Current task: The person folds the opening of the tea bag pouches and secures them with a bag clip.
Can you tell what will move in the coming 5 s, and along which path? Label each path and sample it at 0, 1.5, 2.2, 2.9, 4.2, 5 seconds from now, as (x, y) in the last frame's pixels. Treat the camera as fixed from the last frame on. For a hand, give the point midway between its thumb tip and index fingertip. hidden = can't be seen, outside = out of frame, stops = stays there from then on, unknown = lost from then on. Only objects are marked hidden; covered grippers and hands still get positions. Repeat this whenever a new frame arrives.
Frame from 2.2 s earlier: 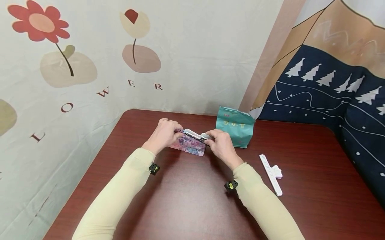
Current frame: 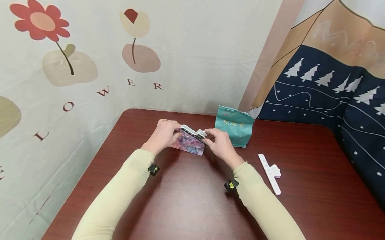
pink and purple tea pouch: (188, 142) (177, 136) stops
white bag clip: (194, 133) (188, 129) stops
left hand: (175, 135) (193, 126) (210, 121) (225, 115) (235, 114) (235, 115)
right hand: (198, 136) (220, 138) (235, 132) (248, 124) (248, 121) (246, 120)

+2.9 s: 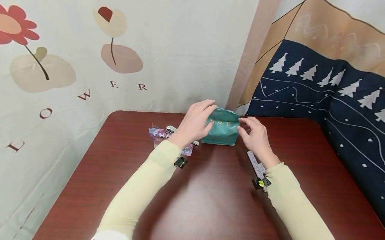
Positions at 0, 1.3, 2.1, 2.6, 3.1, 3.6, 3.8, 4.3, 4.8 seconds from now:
left hand: (210, 114) (220, 113) (221, 114) (224, 113) (228, 113) (225, 114) (224, 114) (222, 116) (219, 115)

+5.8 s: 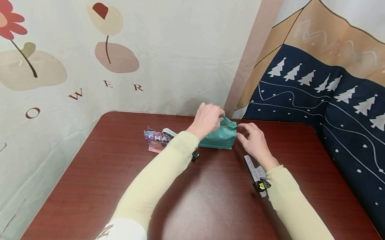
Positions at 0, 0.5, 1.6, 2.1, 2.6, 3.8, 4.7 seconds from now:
pale lavender bag clip: (256, 175) (256, 175) (256, 175) (256, 175) (255, 174) (258, 173) (258, 164)
right hand: (234, 130) (237, 138) (250, 151) (253, 160) (255, 168) (257, 171) (256, 162)

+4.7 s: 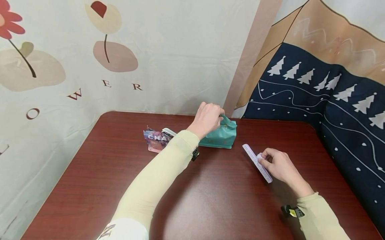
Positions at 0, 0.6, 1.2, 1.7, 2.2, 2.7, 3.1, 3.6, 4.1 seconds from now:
pale lavender bag clip: (258, 163) (256, 153) (254, 147) (252, 142) (251, 137) (249, 135) (248, 133) stops
right hand: (256, 161) (255, 151) (254, 145) (252, 139) (250, 135) (247, 133) (245, 133) (247, 130) (247, 129)

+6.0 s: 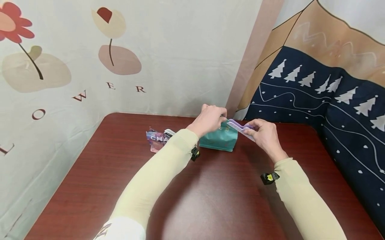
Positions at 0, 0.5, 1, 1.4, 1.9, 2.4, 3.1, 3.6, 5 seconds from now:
pale lavender bag clip: (242, 129) (240, 129) (239, 128) (238, 128) (235, 126) (233, 124) (231, 123) (231, 122) (229, 120)
left hand: (221, 120) (222, 118) (216, 117) (216, 117) (216, 116) (214, 114) (211, 114) stops
right hand: (241, 128) (238, 127) (238, 127) (237, 127) (234, 125) (231, 123) (230, 122) (230, 121) (228, 118)

